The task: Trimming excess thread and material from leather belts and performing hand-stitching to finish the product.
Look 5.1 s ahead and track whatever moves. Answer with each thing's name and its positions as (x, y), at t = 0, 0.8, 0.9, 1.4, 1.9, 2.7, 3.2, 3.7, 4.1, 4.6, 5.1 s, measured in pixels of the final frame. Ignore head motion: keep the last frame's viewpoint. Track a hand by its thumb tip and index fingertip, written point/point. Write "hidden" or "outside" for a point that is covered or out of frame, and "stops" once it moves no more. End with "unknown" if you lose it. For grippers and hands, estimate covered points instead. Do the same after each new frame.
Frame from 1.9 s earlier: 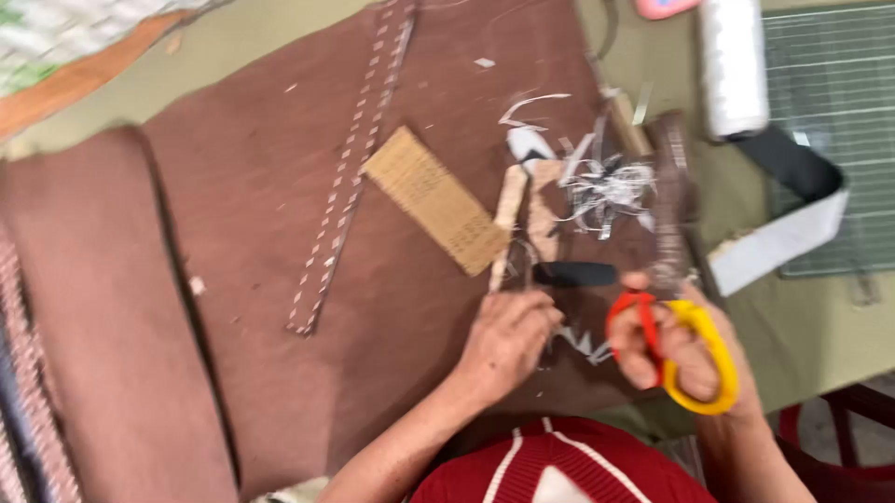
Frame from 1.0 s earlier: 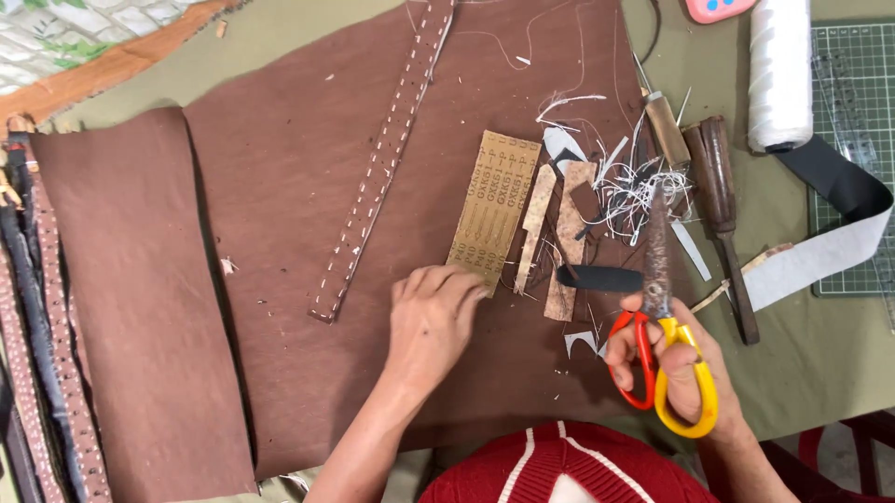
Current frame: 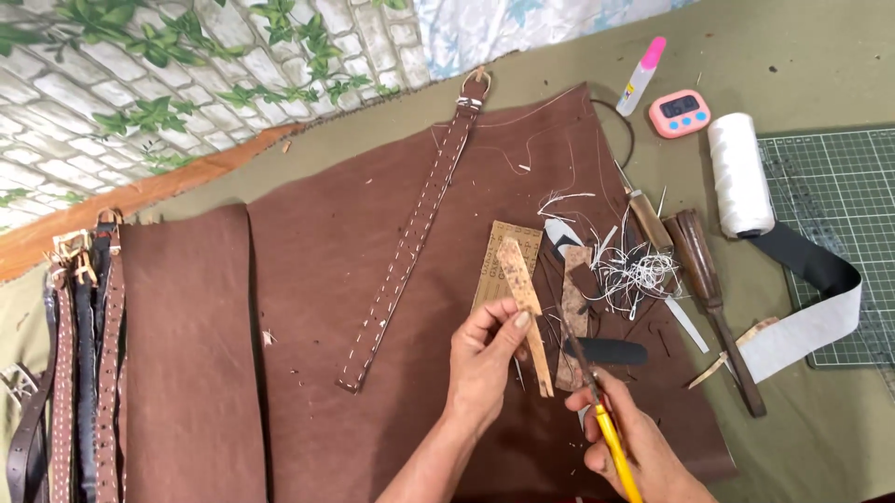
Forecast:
scissors with red and yellow handles: (596, 398) (586, 404) (586, 406) (584, 403) (585, 408) (584, 402) (584, 409) (578, 403) stops
narrow tan speckled strip: (527, 310) (550, 338) (549, 341) (546, 339) (545, 348) (544, 342) (544, 351) (542, 348) (539, 347) (535, 356) (540, 359)
left hand: (526, 317)/(524, 310) (548, 345)/(536, 339) (549, 346)/(537, 340) (547, 349)/(536, 343) (539, 335)/(531, 346) (539, 335)/(529, 343) (535, 337)/(524, 346) (537, 339)/(526, 349) (534, 323)/(521, 337) (525, 331)/(510, 346) (534, 339)/(519, 350)
right hand: (590, 446)/(583, 374) (570, 440)/(568, 373) (582, 440)/(564, 375) (568, 428)/(565, 385) (582, 444)/(558, 412) (563, 424)/(562, 397) (583, 440)/(550, 400) (559, 417)/(555, 412) (558, 416)/(556, 410) (563, 440)/(556, 407) (561, 419)/(559, 415)

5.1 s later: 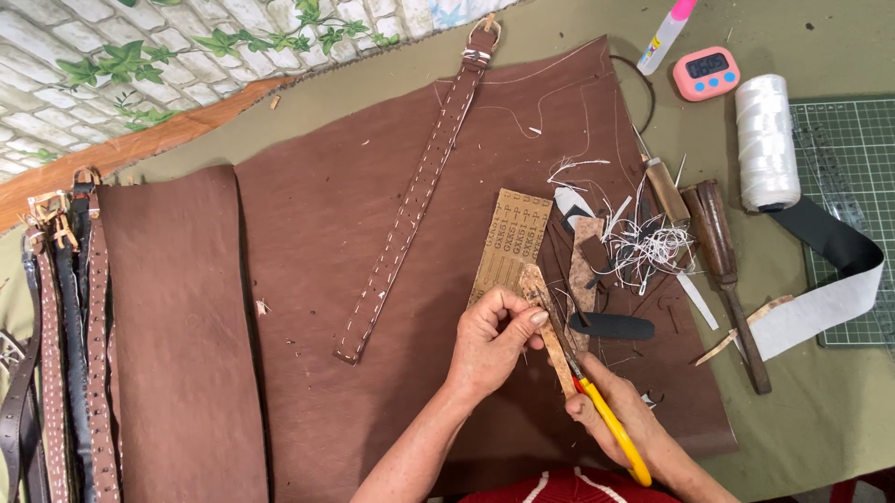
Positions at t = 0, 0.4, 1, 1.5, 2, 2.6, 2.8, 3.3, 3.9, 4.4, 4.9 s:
scissors with red and yellow handles: (582, 379) (579, 379) (585, 376) (592, 362) (583, 370) stops
narrow tan speckled strip: (551, 335) (551, 333) (557, 330) (567, 322) (557, 327) (553, 335) (559, 356) (560, 349) (562, 367) (561, 355) (564, 367)
left hand: (542, 313)/(527, 324) (543, 312)/(528, 323) (560, 341)/(552, 346) (542, 290)/(538, 304) (545, 302)/(539, 322) (540, 306)/(532, 327) (546, 317)/(534, 338) (550, 317)/(542, 337) (545, 313)/(530, 333) stops
right hand: (566, 393)/(563, 388) (557, 392)/(551, 375) (578, 409)/(553, 349) (590, 397)/(566, 366) (561, 380)/(553, 347) (565, 390)/(553, 359) (574, 405)/(551, 372) (556, 384)/(552, 376) (573, 401)/(555, 333) (555, 379)/(552, 374) (563, 381)/(549, 369)

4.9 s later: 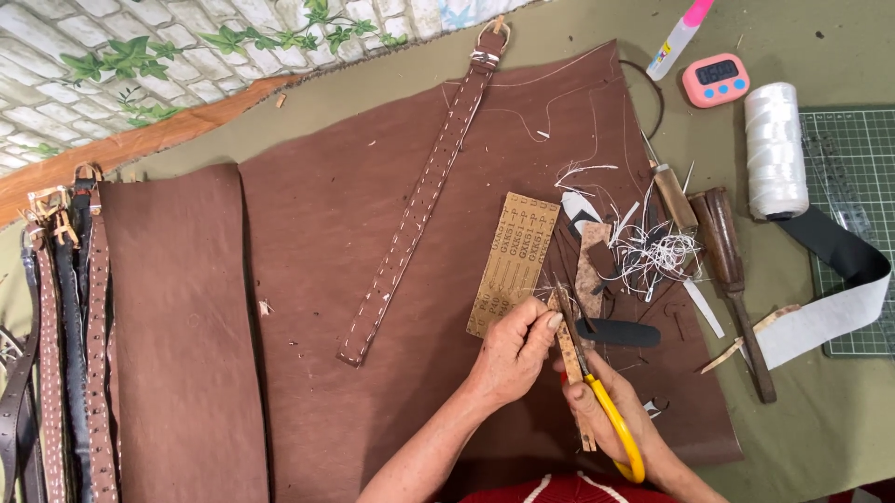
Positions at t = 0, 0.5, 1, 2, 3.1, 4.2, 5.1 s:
scissors with red and yellow handles: (587, 374) (586, 373) (592, 372) (604, 361) (607, 354) (613, 356) (694, 359)
narrow tan speckled strip: (573, 372) (574, 374) (581, 374) (595, 360) (600, 357) (606, 358) (635, 303)
left hand: (555, 317)/(540, 340) (555, 317)/(542, 339) (564, 323)/(551, 344) (580, 311)/(567, 329) (588, 308)/(575, 330) (596, 310)/(585, 332) (587, 292)/(596, 283)
right hand: (570, 385)/(555, 372) (579, 395)/(551, 359) (570, 384)/(562, 374) (579, 369)/(570, 369) (586, 363)/(570, 350) (593, 359)/(589, 366) (682, 375)/(641, 358)

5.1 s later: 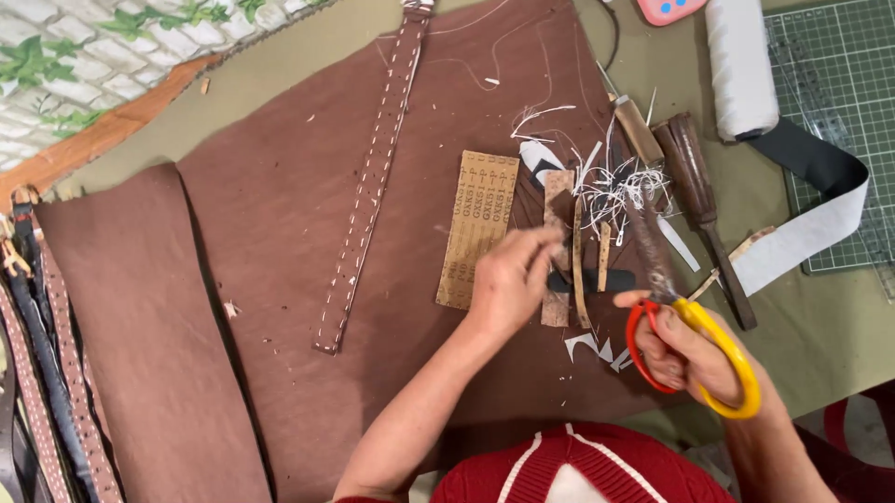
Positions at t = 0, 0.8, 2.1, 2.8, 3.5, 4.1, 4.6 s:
scissors with red and yellow handles: (667, 298) (766, 300) (723, 326) (712, 327) (664, 341) (703, 304) (780, 302)
left hand: (551, 245)/(559, 235) (618, 281)/(633, 261) (668, 339)/(669, 335) (646, 332)/(653, 320) (620, 331)/(637, 321) (625, 320)/(629, 298) (615, 364)/(614, 338)
right hand: (655, 316)/(615, 304) (766, 321)/(717, 290) (809, 354)/(656, 310) (805, 385)/(642, 372) (667, 354)/(606, 313) (689, 323)/(652, 286) (786, 315)/(725, 282)

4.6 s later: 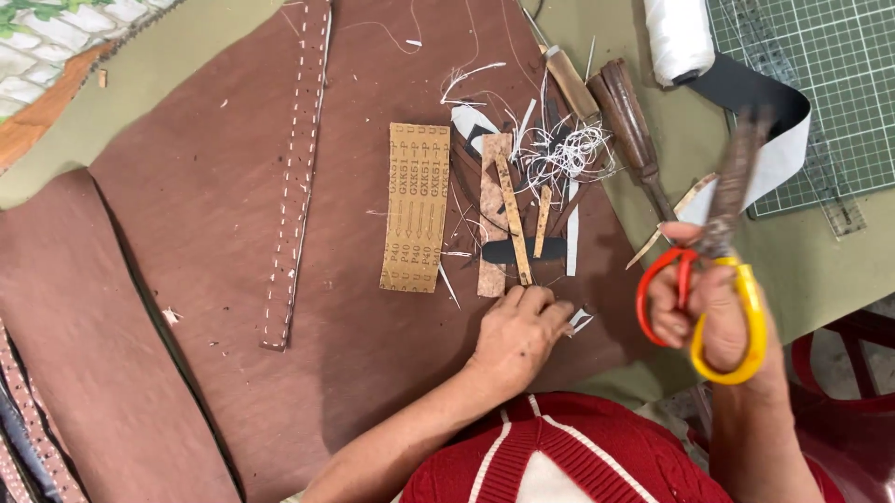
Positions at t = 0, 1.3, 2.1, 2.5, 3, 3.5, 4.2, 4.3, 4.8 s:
scissors with red and yellow handles: (715, 253) (591, 261) (587, 244) (569, 251) (543, 311) (542, 310) (531, 254) (526, 252) (521, 257)
thin black leather strip: hidden (539, 283) (502, 276) (483, 269) (444, 240) (436, 240) (466, 244) (469, 241) (477, 257)
left hand: (571, 329)/(567, 303) (527, 299)/(532, 282) (485, 282)/(468, 247) (496, 267)/(498, 259) (459, 257)/(452, 224) (454, 253)/(440, 232) (490, 268)/(478, 242) (485, 265)/(473, 238) (479, 265)/(464, 237)
right hand: (717, 267)/(664, 237) (550, 298)/(555, 251) (545, 268)/(549, 235) (530, 284)/(533, 245) (525, 345)/(535, 269) (523, 349)/(535, 276) (506, 288)/(508, 246) (504, 288)/(503, 249) (502, 296)/(497, 255)

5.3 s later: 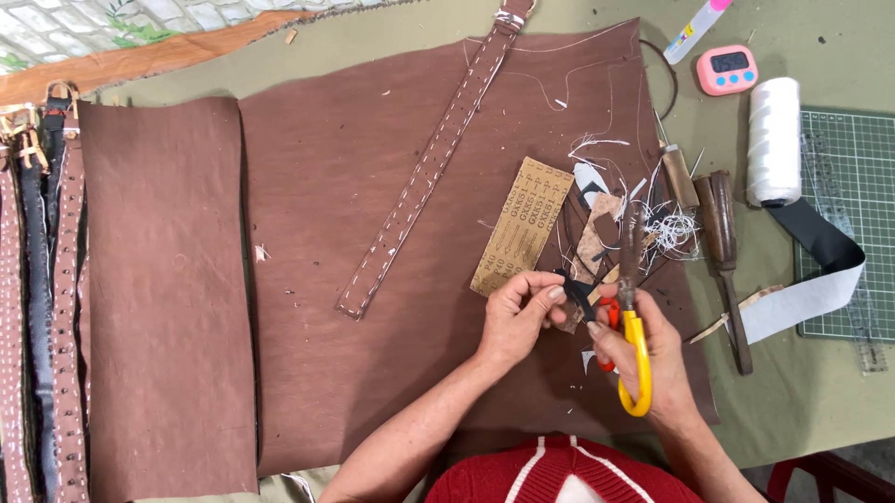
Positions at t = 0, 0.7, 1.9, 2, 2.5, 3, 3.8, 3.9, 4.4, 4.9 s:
scissors with red and yellow handles: (628, 307) (659, 314) (574, 308) (576, 308) (593, 357) (581, 274) (524, 185) (523, 186) (530, 181) (564, 192)
tan printed sandpaper sheet: (522, 229) (493, 213) (557, 281) (559, 283) (543, 294) (536, 310) stops
brown belt with white stitching and rounded gold buckle: (434, 161) (450, 129) (528, 231) (526, 229) (515, 246) (482, 291) (478, 295) (479, 294) (476, 292) (464, 294)
left hand: (557, 289)/(561, 282) (431, 184)/(400, 168) (532, 269)/(530, 259) (527, 239)/(542, 247) (485, 152)/(483, 135) (450, 219)/(447, 201) (443, 219)/(443, 194) (444, 222)/(444, 188) (440, 221)/(440, 192) (430, 210)/(424, 199)
right hand: (592, 330)/(599, 297) (627, 327)/(633, 300) (539, 338)/(551, 290) (543, 344)/(553, 300) (575, 385)/(586, 328) (555, 301)/(563, 247) (534, 182)/(500, 183) (529, 185)/(501, 186) (531, 178)/(508, 181) (534, 201)/(567, 154)

